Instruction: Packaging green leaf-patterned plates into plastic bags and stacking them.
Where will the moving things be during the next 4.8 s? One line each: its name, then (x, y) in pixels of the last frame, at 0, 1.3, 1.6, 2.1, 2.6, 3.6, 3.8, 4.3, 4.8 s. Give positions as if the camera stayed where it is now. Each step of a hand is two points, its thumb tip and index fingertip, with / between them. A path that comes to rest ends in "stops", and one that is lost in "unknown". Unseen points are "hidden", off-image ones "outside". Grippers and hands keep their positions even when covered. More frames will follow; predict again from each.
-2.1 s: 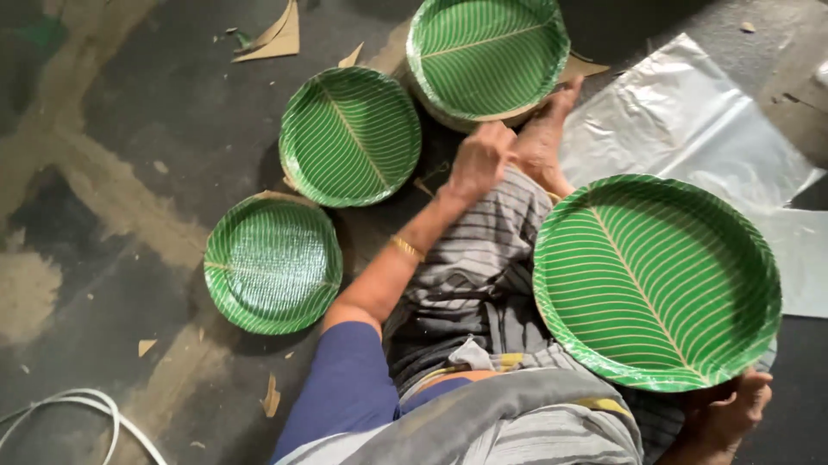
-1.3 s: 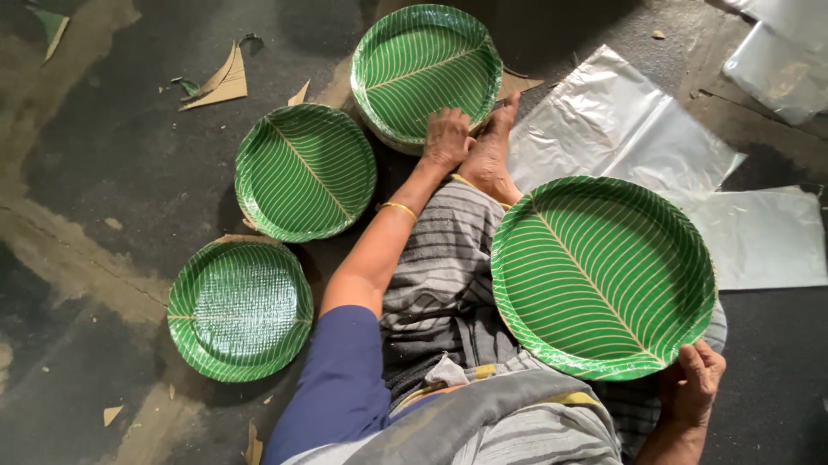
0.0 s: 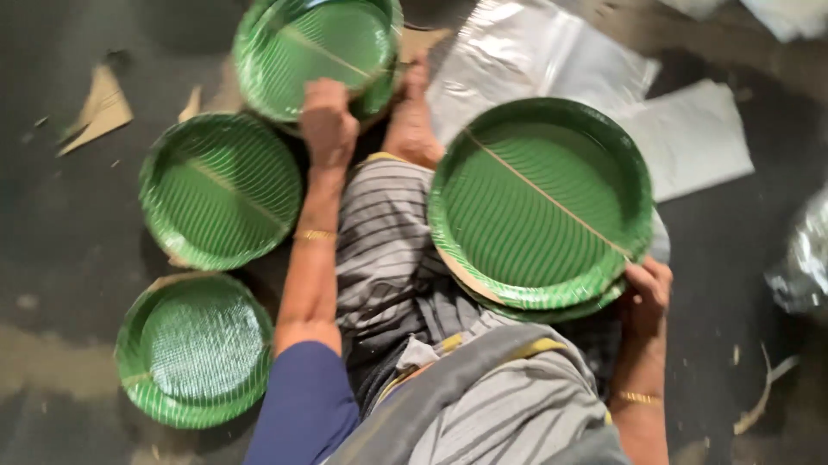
stack of green leaf-patterned plates: (541, 220) (519, 203) (523, 196) (506, 196) (517, 200) stops
left hand: (343, 110)/(344, 105) (512, 270)/(516, 264) (517, 250)/(523, 231) (503, 223)/(509, 211) (346, 196)/(352, 180) (449, 224)/(454, 215) (402, 210)/(404, 207) (518, 245)/(513, 231) (501, 239)/(501, 227)
right hand: (637, 272)/(621, 273) (539, 237)/(553, 195) (541, 215)/(552, 175) (518, 231)/(542, 172) (546, 218)/(558, 181) (543, 229)/(560, 185) (546, 226)/(560, 190) (530, 236)/(547, 198) (526, 244)/(546, 201)

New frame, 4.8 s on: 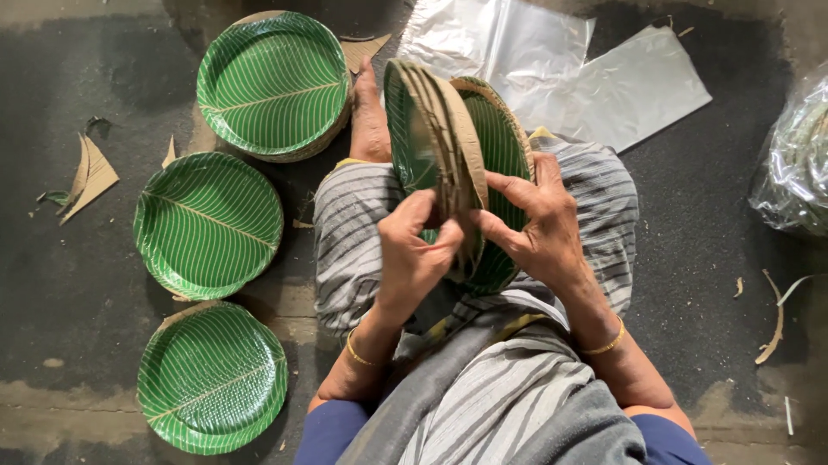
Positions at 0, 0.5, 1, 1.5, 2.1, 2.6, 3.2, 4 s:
stack of green leaf-patterned plates: (459, 176) (454, 180) (479, 175) (482, 170) (631, 212) (606, 203) (622, 231) (625, 233)
left hand: (449, 217)/(445, 205) (453, 233)/(451, 221) (353, 208)/(347, 208) (476, 220)/(465, 205) (509, 173)/(518, 140) (546, 163)/(539, 160) (557, 181)/(539, 167) (518, 106)/(511, 112)
right hand: (477, 217)/(485, 170) (464, 229)/(481, 190) (513, 196)/(534, 194) (519, 206)/(529, 157) (748, 236)/(738, 196) (669, 232)/(668, 224) (549, 225)/(602, 170) (538, 233)/(589, 166)

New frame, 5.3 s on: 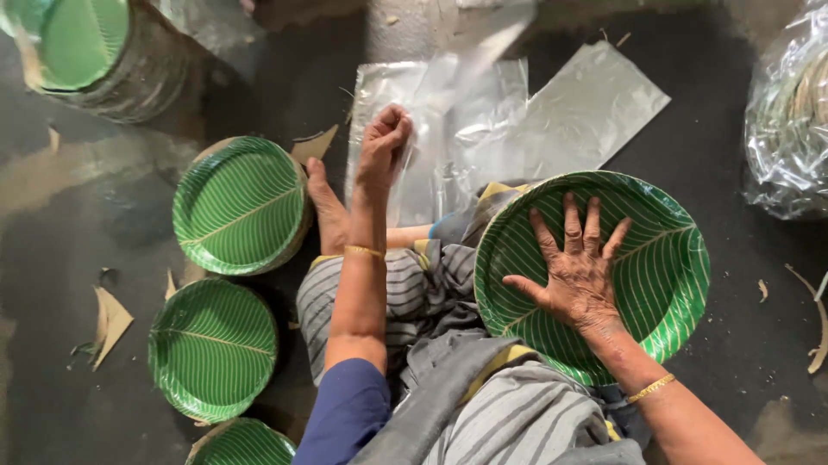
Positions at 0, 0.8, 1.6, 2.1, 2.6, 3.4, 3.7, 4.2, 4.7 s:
clear plastic bag: (440, 110) (551, 243) (557, 236) (552, 241) (457, 226) (472, 212) (473, 210) (475, 210) (480, 211)
left hand: (408, 117)/(406, 124) (564, 313)/(549, 294) (564, 337)/(557, 319) (543, 279)/(538, 275) (337, 169)/(337, 178) (530, 319)/(531, 297) (544, 350)/(554, 297) (550, 349)/(560, 316) (560, 301)/(552, 301)
right hand: (506, 280)/(532, 209) (628, 290)/(600, 280) (604, 275)/(597, 288) (577, 280)/(567, 288) (624, 273)/(616, 282) (593, 281)/(586, 279) (616, 291)/(597, 268) (589, 286)/(599, 294) (597, 294)/(588, 308)

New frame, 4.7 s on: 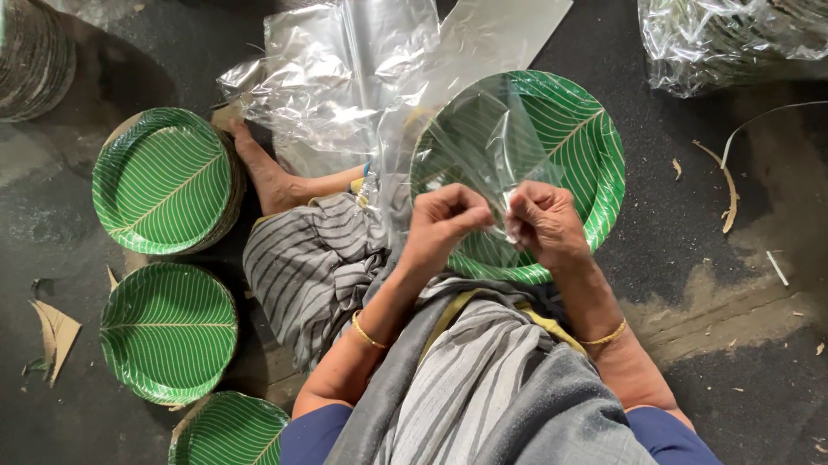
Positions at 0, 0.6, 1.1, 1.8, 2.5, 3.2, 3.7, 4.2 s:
clear plastic bag: (395, 142) (396, 141) (403, 139) (402, 142) (418, 136) (405, 135) (367, 143) (378, 129)
left hand: (489, 215)/(482, 217) (491, 219)/(488, 209) (494, 233)/(484, 222) (502, 237)/(490, 213) (498, 275)/(492, 256) (505, 227)/(497, 208) (352, 163)/(342, 163) (403, 154)/(418, 127)
right hand: (521, 199)/(516, 216) (510, 208)/(515, 212) (562, 178)/(538, 176) (537, 185)/(522, 185) (578, 158)/(562, 139) (509, 209)/(517, 214) (545, 180)/(544, 194) (477, 166)/(487, 145)

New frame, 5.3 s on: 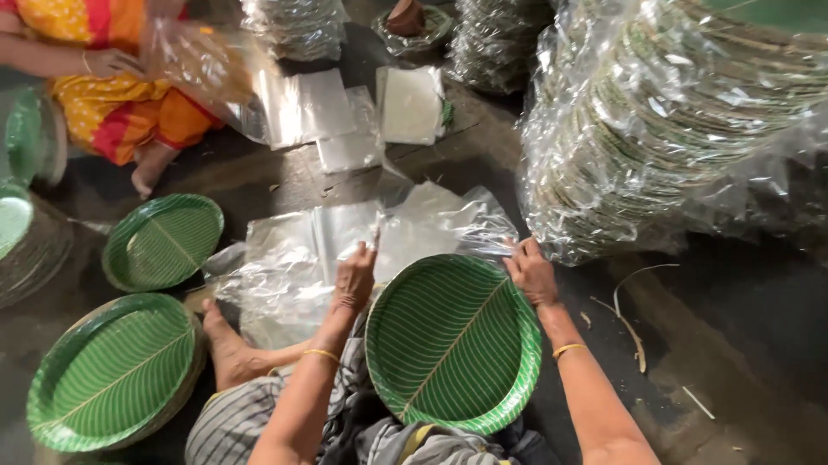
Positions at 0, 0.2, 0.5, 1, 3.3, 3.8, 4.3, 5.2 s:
clear plastic bag: (388, 245) (369, 263) (358, 275) (375, 267) hidden hidden hidden hidden
small bunch of green leaf-patterned plates: (111, 372) (111, 372) (111, 372) (111, 372) (111, 372) (111, 372) (95, 374) (222, 414)
left hand: (365, 265)/(374, 243) (379, 296)/(380, 292) (359, 283)/(368, 292) (380, 287)/(369, 296) (366, 379)/(355, 380) (244, 348)/(238, 346) (177, 364)/(173, 358) (346, 390)/(344, 371)
right hand: (504, 261)/(504, 246) (504, 290)/(499, 273) (520, 287)/(513, 277) (514, 278)/(494, 248) unknown

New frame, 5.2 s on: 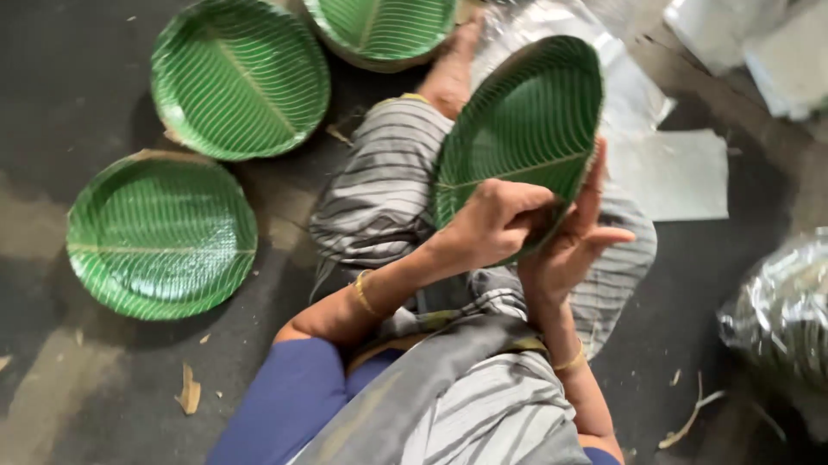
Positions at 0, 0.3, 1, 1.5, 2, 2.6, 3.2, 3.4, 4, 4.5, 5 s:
small bunch of green leaf-patterned plates: (520, 145) (541, 131) (516, 150) (502, 175) (478, 175) (460, 175) (457, 195) (497, 194) (539, 222) (575, 259) (563, 264)
glossy green leaf-patterned plate: (163, 236) (163, 236) (163, 236) (163, 236) (163, 236) (246, 122) (454, 191) (496, 192) (539, 220) hidden hidden
green leaf-patterned plate: (241, 78) (241, 78) (241, 78) (241, 78) (241, 78) (241, 78) (241, 78) (241, 78) (237, 76) (574, 265) (562, 268)
left hand: (536, 225)/(550, 210) (547, 224)/(573, 194) (511, 212)/(543, 202) (554, 230)/(574, 196) (269, 214)/(262, 201) (253, 199)/(258, 177) (424, 271)/(416, 257) (310, 161)/(310, 158) (252, 130)/(251, 118) (462, 223)/(468, 201) (384, 72)/(385, 73)
right hand: (642, 235)/(604, 147) (650, 241)/(613, 148) (627, 253)/(590, 148) (513, 206)/(526, 156) unknown

